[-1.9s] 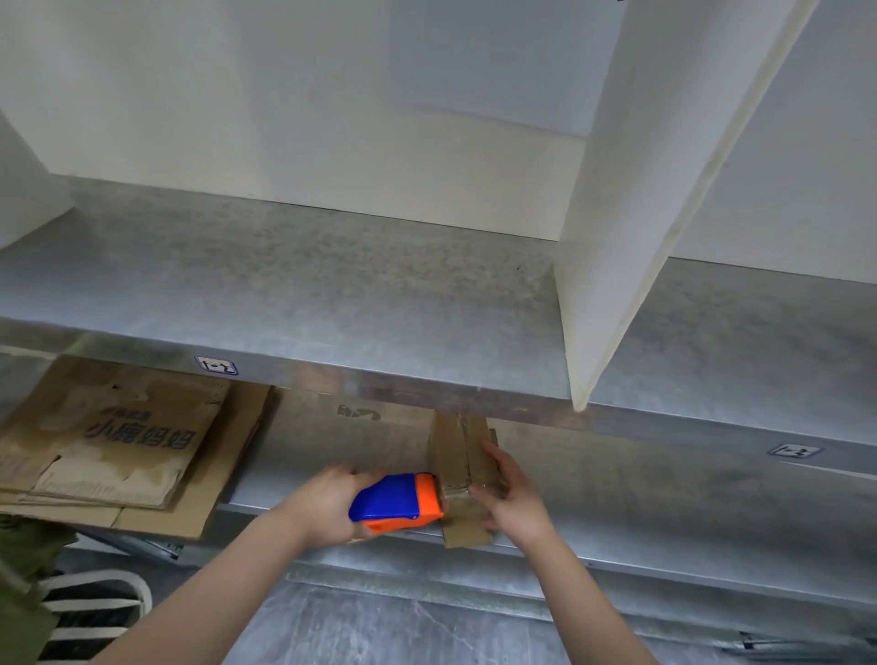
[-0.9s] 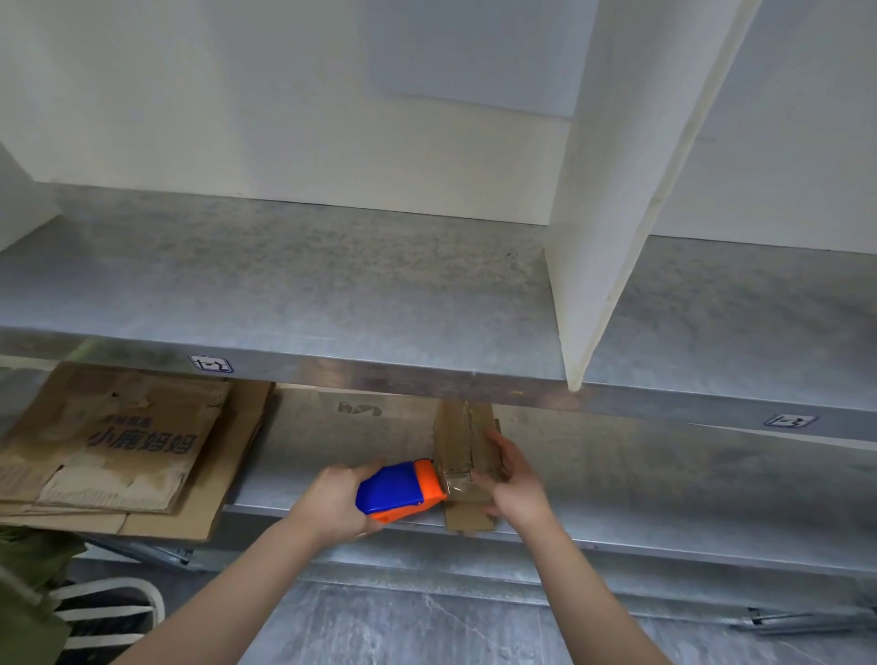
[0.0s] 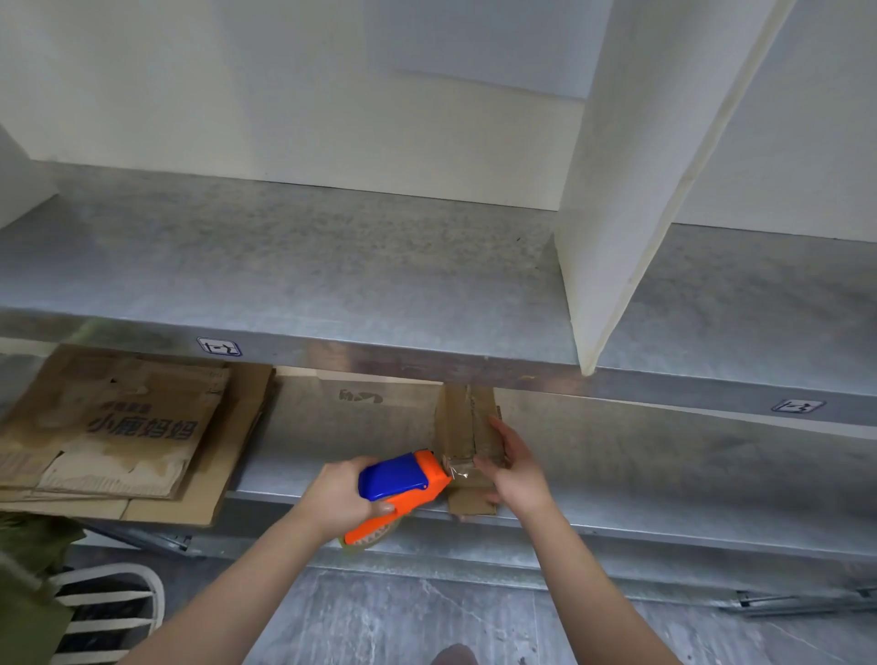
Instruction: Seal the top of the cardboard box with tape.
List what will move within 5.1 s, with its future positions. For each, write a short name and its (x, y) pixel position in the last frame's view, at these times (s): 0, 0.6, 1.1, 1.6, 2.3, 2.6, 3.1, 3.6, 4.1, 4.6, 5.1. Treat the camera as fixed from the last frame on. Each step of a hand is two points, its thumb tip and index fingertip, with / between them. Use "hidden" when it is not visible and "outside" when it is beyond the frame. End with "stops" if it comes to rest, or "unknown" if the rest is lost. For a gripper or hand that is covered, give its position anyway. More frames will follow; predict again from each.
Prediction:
blue and orange tape dispenser: (393, 488) (356, 458) (344, 459) stops
small narrow cardboard box: (470, 444) (468, 446) (464, 443) (472, 444) (473, 447) (478, 448) (479, 450) (479, 460) (473, 458) (470, 446) (470, 446)
left hand: (393, 503)/(386, 464) (355, 475)/(359, 428) (434, 478)/(440, 426) (464, 472)/(460, 446) (454, 462)/(461, 432) (478, 489)/(475, 457) (464, 460)/(459, 409) (458, 486)/(459, 459) (461, 502)/(462, 457) (361, 476)/(365, 414) (346, 478)/(353, 431)
right hand: (476, 457)/(490, 417) (478, 455)/(489, 417) (476, 446)/(489, 412) (484, 471)/(489, 449) (493, 461)/(491, 449) (488, 463)/(499, 443) (509, 482)/(511, 440) (486, 482)/(504, 423) (462, 510)/(482, 451) (438, 487)/(435, 449) (384, 483)/(394, 441)

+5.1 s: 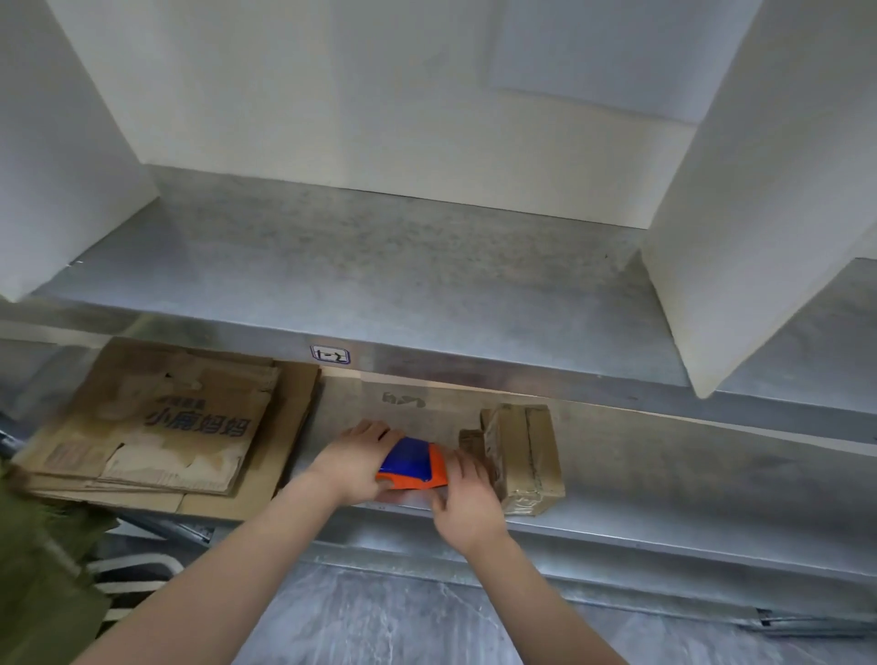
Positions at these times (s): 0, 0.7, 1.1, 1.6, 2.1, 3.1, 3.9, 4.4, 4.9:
blue and orange tape dispenser: (403, 463) (397, 476) (404, 490) (464, 477) (540, 498) (449, 499) (454, 484) (459, 487) (406, 494)
left hand: (402, 483)/(404, 436) (391, 493)/(402, 448) (395, 517)/(407, 463) (436, 485)/(466, 433) (495, 497)/(534, 457) (427, 521)/(445, 456) (440, 502)/(449, 443) (445, 505)/(453, 444) (395, 527)/(403, 458)
right hand: (437, 489)/(444, 448) (452, 499)/(457, 462) (443, 499)/(447, 456) (527, 466)/(522, 453) (590, 487)/(585, 488) (590, 484)/(590, 481) (560, 488)/(569, 487) (538, 482)/(536, 454) (530, 477)/(537, 455)

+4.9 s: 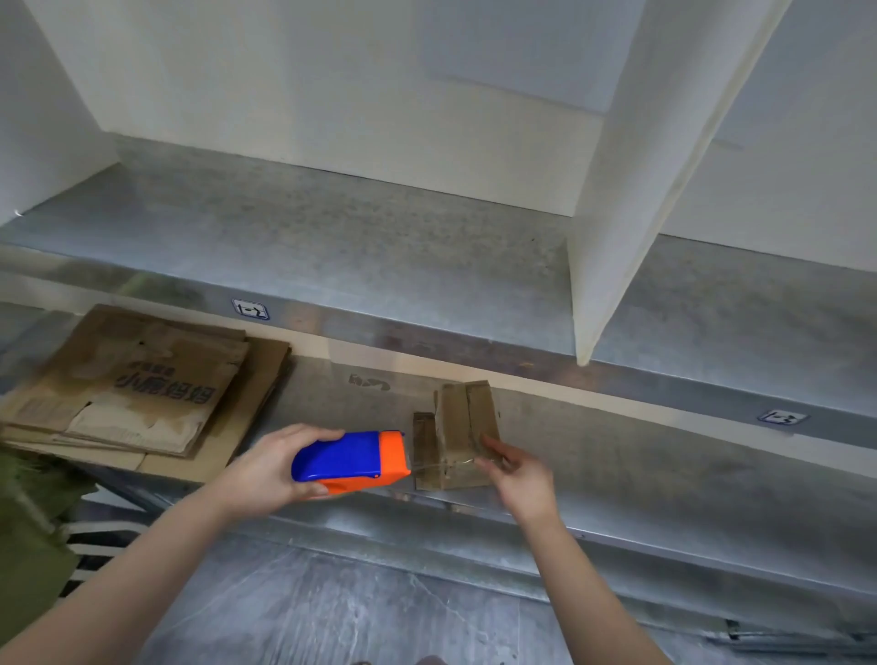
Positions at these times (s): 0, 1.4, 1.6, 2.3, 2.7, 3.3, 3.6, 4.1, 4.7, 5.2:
blue and orange tape dispenser: (344, 461) (371, 451) (358, 450) (349, 442) stops
small narrow cardboard box: (463, 433) (466, 433) (464, 431) (466, 434) (467, 433) (466, 434) (465, 431) (465, 431) (467, 463) (489, 435)
left hand: (332, 492)/(347, 428) (363, 458)/(379, 421) (346, 461)/(363, 418) (441, 497)/(449, 444) (451, 471)/(442, 431) (431, 469)/(451, 438) (449, 457)/(450, 431) (452, 461)/(450, 428) (468, 448)/(456, 405) (478, 402)/(471, 404)
right hand: (474, 457)/(482, 437) (475, 455)/(483, 434) (473, 456)/(482, 435) (478, 487)/(484, 449) (479, 487)/(480, 456) (482, 477)/(481, 453) (471, 467)/(480, 445) (464, 459)/(484, 444) (476, 479)/(506, 450) (508, 442)/(521, 431)

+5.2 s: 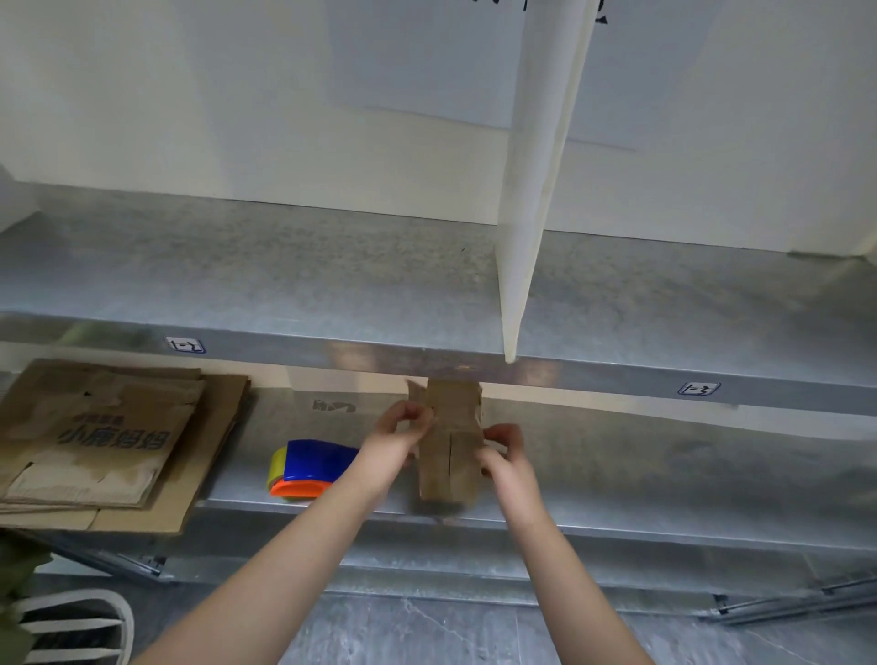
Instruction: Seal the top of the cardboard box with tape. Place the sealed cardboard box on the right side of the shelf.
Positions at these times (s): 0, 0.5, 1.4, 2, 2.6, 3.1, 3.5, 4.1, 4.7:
small narrow cardboard box: (449, 441) (451, 456) (445, 452) (675, 506) outside outside outside outside outside
left hand: (435, 411)/(429, 413) (427, 486)/(395, 437) (407, 502)/(407, 448) (529, 539)/(544, 494) (814, 590)/(822, 542) outside outside outside (847, 628)/(833, 576)
right hand: (469, 446)/(481, 434) (450, 501)/(481, 457) (438, 505)/(471, 450) (637, 551)/(677, 497) outside outside outside outside outside

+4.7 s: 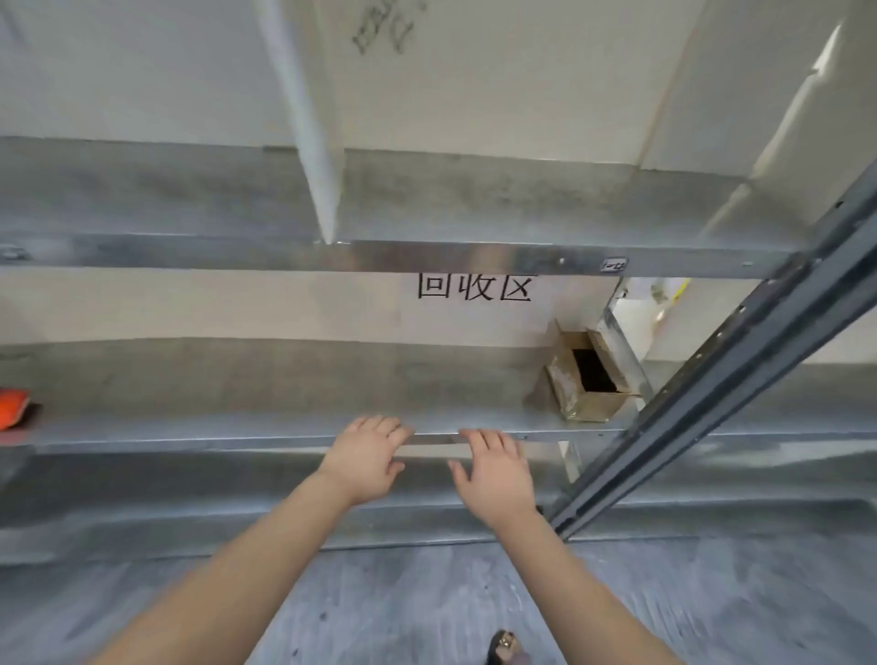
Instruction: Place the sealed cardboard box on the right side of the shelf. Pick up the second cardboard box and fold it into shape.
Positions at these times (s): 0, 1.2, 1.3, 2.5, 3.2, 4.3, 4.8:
cardboard box with blue Chinese lettering: outside outside outside outside outside (183, 389) (203, 378)
left hand: (393, 486)/(403, 446) outside outside outside outside outside/(1, 348) (60, 381)/(61, 332)
right hand: (453, 456)/(461, 429) outside outside outside outside (110, 416)/(176, 371) (166, 400)/(189, 371)

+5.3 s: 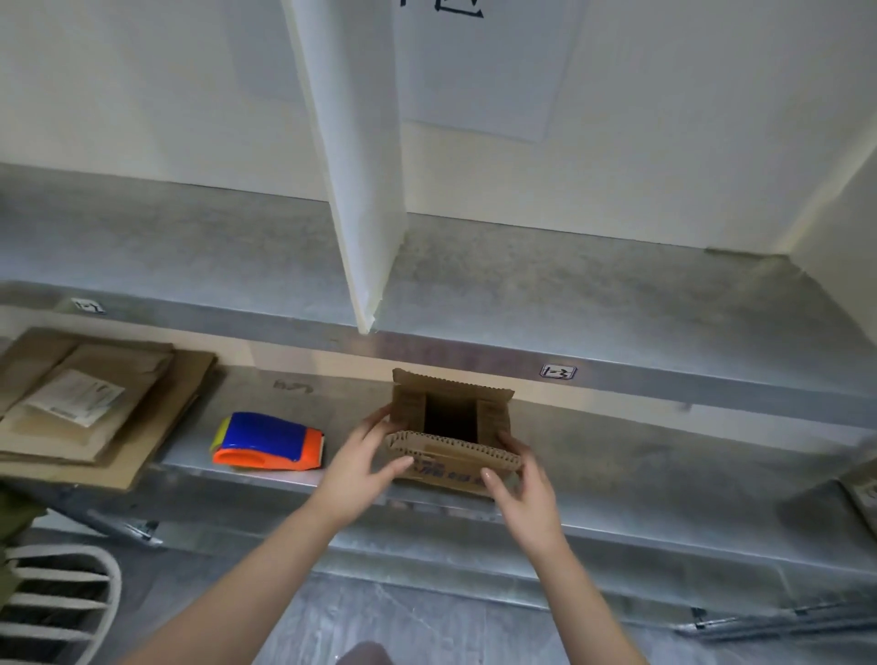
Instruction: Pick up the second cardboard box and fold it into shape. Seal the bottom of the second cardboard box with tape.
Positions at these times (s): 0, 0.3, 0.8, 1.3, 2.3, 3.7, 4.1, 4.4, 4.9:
blue and orange tape dispenser: (266, 441) (266, 441) (266, 441) (266, 441) (266, 441) (261, 447) (256, 450) (254, 451) (223, 426)
cardboard box with blue Chinese lettering: (451, 436) (451, 442) (472, 464) (434, 443) (445, 440) stops
left hand: (411, 455)/(406, 414) (407, 431)/(394, 387) (437, 454)/(439, 415) (395, 442)/(398, 412) (315, 473)/(322, 438) (248, 461)/(272, 423) (241, 467)/(266, 425) (238, 464)/(266, 425) (204, 440)/(237, 400)
right hand: (481, 467)/(498, 436) (489, 447)/(528, 413) (509, 460)/(516, 430) (469, 443)/(477, 418) (363, 452)/(367, 425) (326, 463)/(340, 442) (320, 461)/(331, 446) (313, 474)/(332, 449) (296, 441)/(308, 416)

